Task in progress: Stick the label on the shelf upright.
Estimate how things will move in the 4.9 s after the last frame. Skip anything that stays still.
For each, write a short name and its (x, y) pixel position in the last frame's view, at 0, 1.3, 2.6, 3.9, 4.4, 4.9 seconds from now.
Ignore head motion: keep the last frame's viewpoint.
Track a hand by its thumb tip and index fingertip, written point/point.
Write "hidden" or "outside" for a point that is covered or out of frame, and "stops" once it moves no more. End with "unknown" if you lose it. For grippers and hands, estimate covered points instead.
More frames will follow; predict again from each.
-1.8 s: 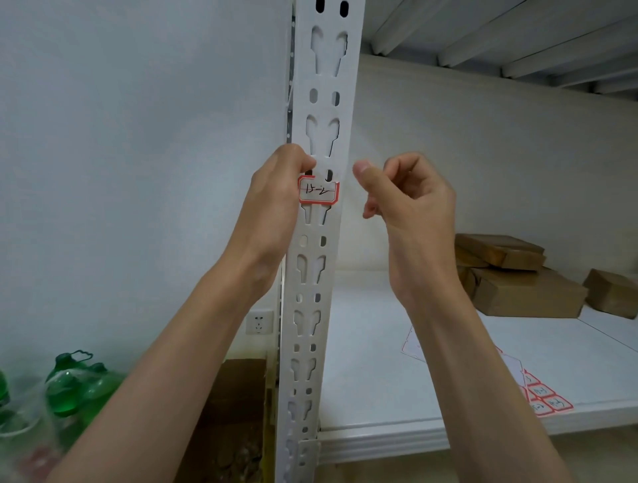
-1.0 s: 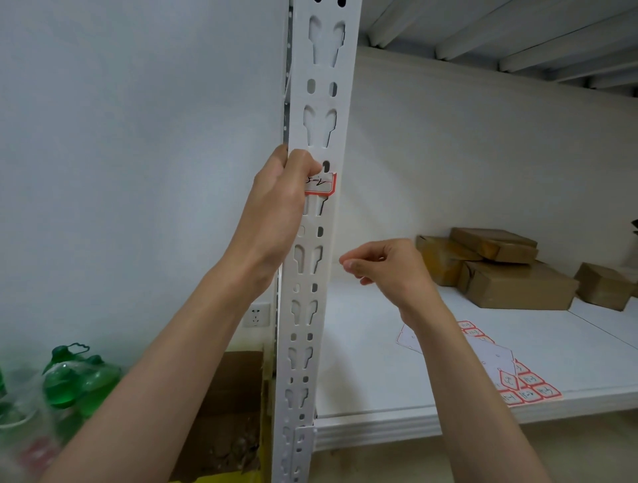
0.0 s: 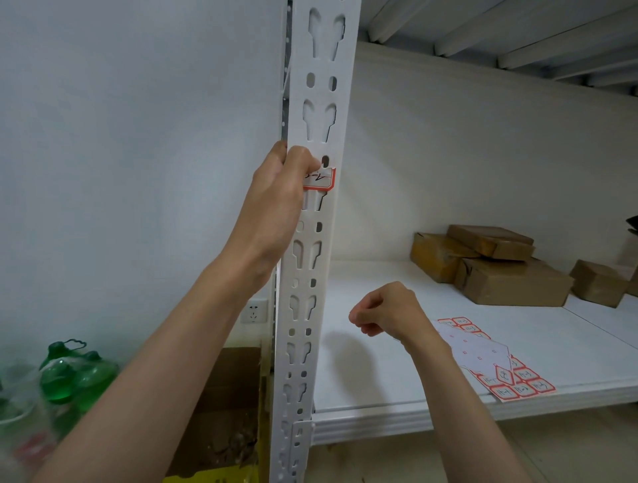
tiny red and white paper scrap: hidden (352, 336) (349, 367) stops
right hand: (359, 320)/(357, 321) (368, 336)/(359, 334) (330, 158)/(309, 164) (331, 172)/(305, 186) (325, 163)/(307, 174) (325, 167)/(308, 172)

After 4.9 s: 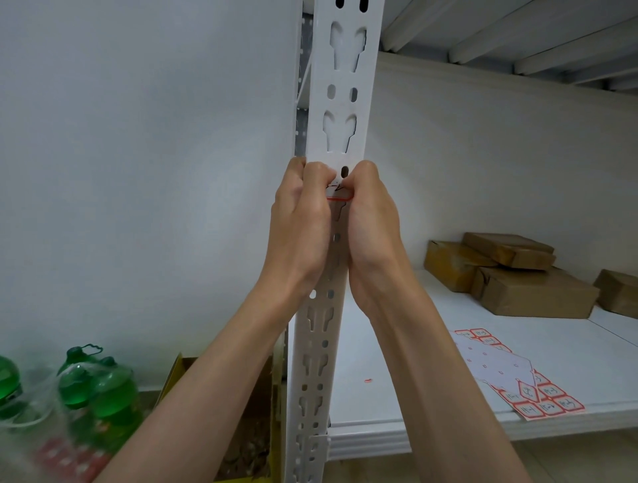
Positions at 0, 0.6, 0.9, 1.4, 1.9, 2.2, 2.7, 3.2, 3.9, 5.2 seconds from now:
left hand: (329, 168)/(333, 187) (325, 167)/(328, 190) (326, 168)/(329, 191) (327, 165)/(331, 190) (329, 169)/(332, 190) (328, 166)/(331, 190) (327, 163)/(333, 183) (324, 161)/(329, 182) (327, 159)/(336, 180) (337, 162)/(339, 167)
right hand: (344, 177)/(326, 182) (336, 190)/(318, 189) (343, 176)/(323, 181) (340, 174)/(321, 185) (341, 173)/(324, 190) (344, 175)/(327, 192) (398, 158)/(393, 159) (353, 177)/(360, 173) (351, 177)/(351, 177) (380, 208)/(380, 207)

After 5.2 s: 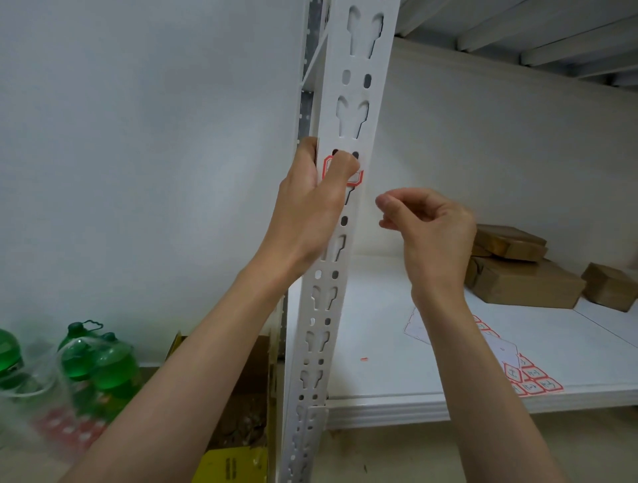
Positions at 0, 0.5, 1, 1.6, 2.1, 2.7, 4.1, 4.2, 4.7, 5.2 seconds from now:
red-bordered white label: (344, 172) (345, 171) (348, 174) (340, 170) (333, 165) (349, 173) (346, 175) (346, 176) (345, 175) (339, 170)
left hand: (347, 147)/(349, 152) (348, 155)/(349, 157) (342, 149)/(346, 162) (366, 155)/(339, 133) (354, 153)/(347, 136) (348, 147)/(353, 153) (341, 150)/(349, 151) (340, 152)/(348, 153) (339, 152)/(344, 157) (310, 146)/(341, 164)
right hand: (385, 194)/(386, 193) (391, 287)/(373, 279) (384, 278)/(377, 273) (378, 171)/(364, 156) (358, 170)/(335, 159) (351, 166)/(324, 169) (348, 169)/(325, 168) (348, 168)/(326, 167) (349, 168)/(327, 166) (352, 155)/(382, 114)

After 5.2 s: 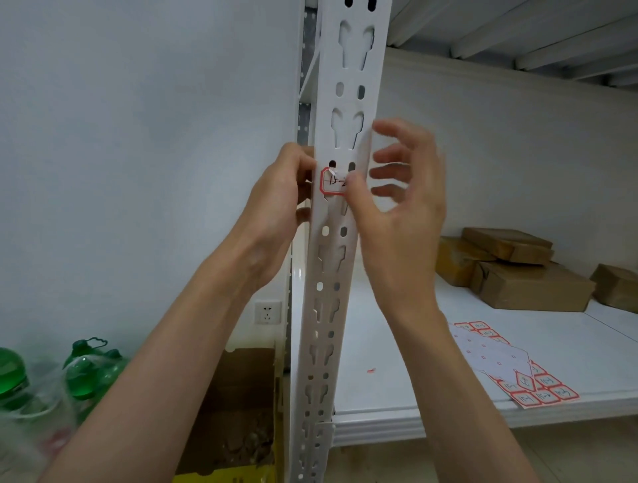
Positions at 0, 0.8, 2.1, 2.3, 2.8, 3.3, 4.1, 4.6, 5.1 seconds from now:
left hand: (306, 159)/(338, 174) (319, 151)/(331, 177) (326, 160)/(336, 178) (328, 160)/(337, 177) (317, 158)/(333, 168) (331, 161)/(345, 174) (333, 162)/(349, 175) (329, 167)/(343, 174) (325, 167)/(339, 173)
right hand: (348, 166)/(377, 124) (335, 169)/(334, 167) (377, 282)/(373, 281) (386, 317)/(376, 308) (388, 310)/(376, 305) (355, 155)/(324, 160) (348, 166)/(325, 168) stops

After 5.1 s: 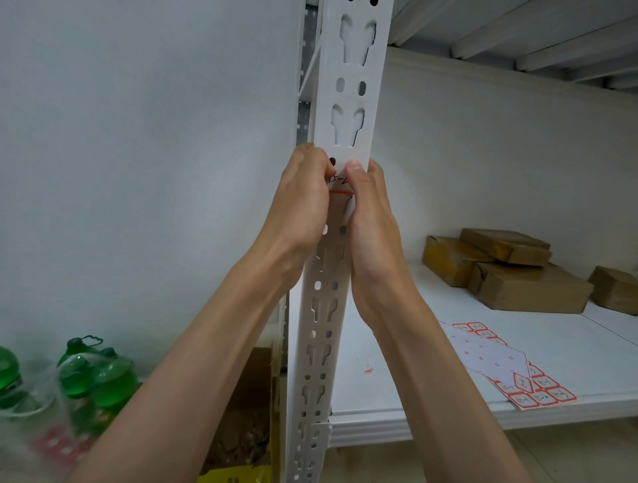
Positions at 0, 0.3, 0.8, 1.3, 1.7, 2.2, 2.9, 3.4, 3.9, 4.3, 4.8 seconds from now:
red-bordered white label: (339, 182) (338, 181) (337, 182) (338, 182) (340, 182) (338, 183) (339, 183) (324, 182) (329, 182) (333, 183) (339, 183)
left hand: (325, 165)/(338, 171) (322, 160)/(335, 173) (325, 162)/(340, 173) (329, 169)/(343, 169) (332, 170)/(348, 167) (334, 168)/(346, 173) (285, 140)/(318, 140) (282, 155)/(315, 143) (280, 160)/(310, 150) (290, 160)/(311, 163) (295, 141)/(309, 137)
right hand: (349, 165)/(326, 164) (349, 163)/(326, 162) (351, 164)/(326, 160) (350, 165)/(325, 163) (350, 166)/(325, 162) (350, 166)/(324, 164) (337, 165)/(351, 136) (338, 165)/(339, 162) (333, 167)/(340, 162) (338, 162)/(335, 166) (374, 138)/(384, 147)

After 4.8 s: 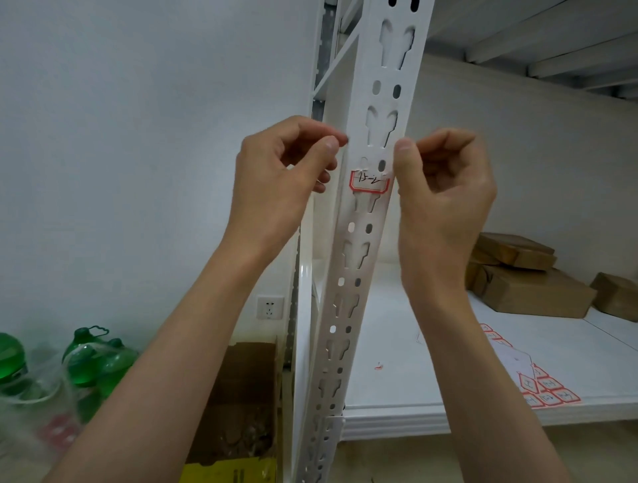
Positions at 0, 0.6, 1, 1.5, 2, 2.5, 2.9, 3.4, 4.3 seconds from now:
left hand: (327, 140)/(341, 137) (350, 160)/(352, 143) (356, 173)/(362, 157) (339, 164)/(385, 155) (343, 166)/(382, 154) (357, 167)/(375, 167) (346, 162)/(387, 171) (360, 165)/(376, 170) (362, 160)/(375, 167)
right hand: (407, 140)/(417, 149) (428, 195)/(415, 188) (413, 269)/(407, 252) (349, 163)/(376, 133) (355, 165)/(377, 133) (377, 167)/(373, 136) (363, 160)/(380, 130) (373, 171)/(373, 136) (379, 163)/(372, 132)

